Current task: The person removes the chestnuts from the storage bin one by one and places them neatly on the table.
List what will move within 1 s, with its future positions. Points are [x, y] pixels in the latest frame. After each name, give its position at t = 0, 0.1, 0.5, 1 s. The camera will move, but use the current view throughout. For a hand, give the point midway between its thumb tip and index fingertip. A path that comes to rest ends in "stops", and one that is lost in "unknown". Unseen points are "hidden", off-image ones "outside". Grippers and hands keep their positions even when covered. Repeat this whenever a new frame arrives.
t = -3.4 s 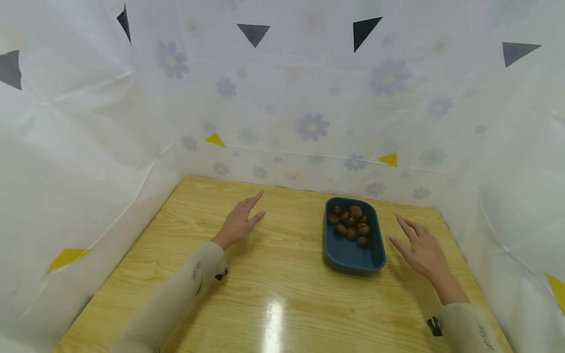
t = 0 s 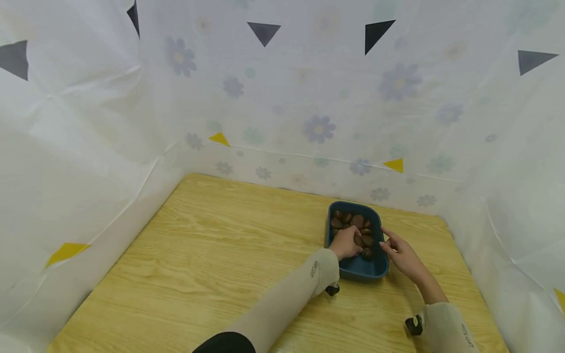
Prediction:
brown chestnut: [358, 239] [358, 239] [361, 236] [356, 221]
left hand: [365, 244] [366, 243] [369, 238] [361, 221]

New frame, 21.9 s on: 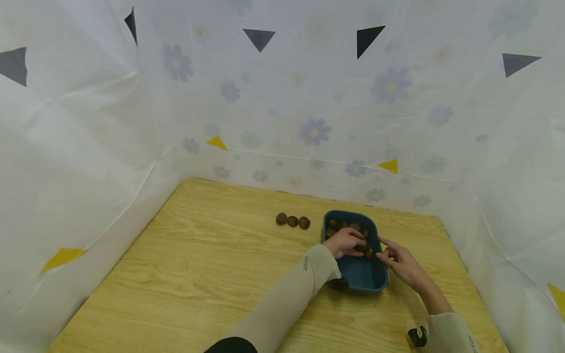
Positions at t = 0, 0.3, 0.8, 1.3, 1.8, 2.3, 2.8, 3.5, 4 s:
brown chestnut: hidden hidden hidden [367, 250] [367, 251] [368, 245] [367, 239] [367, 231] [361, 225]
left hand: [369, 240] [370, 242] [370, 240] [370, 249] [370, 252] [372, 245] [371, 238] [370, 229] [364, 223]

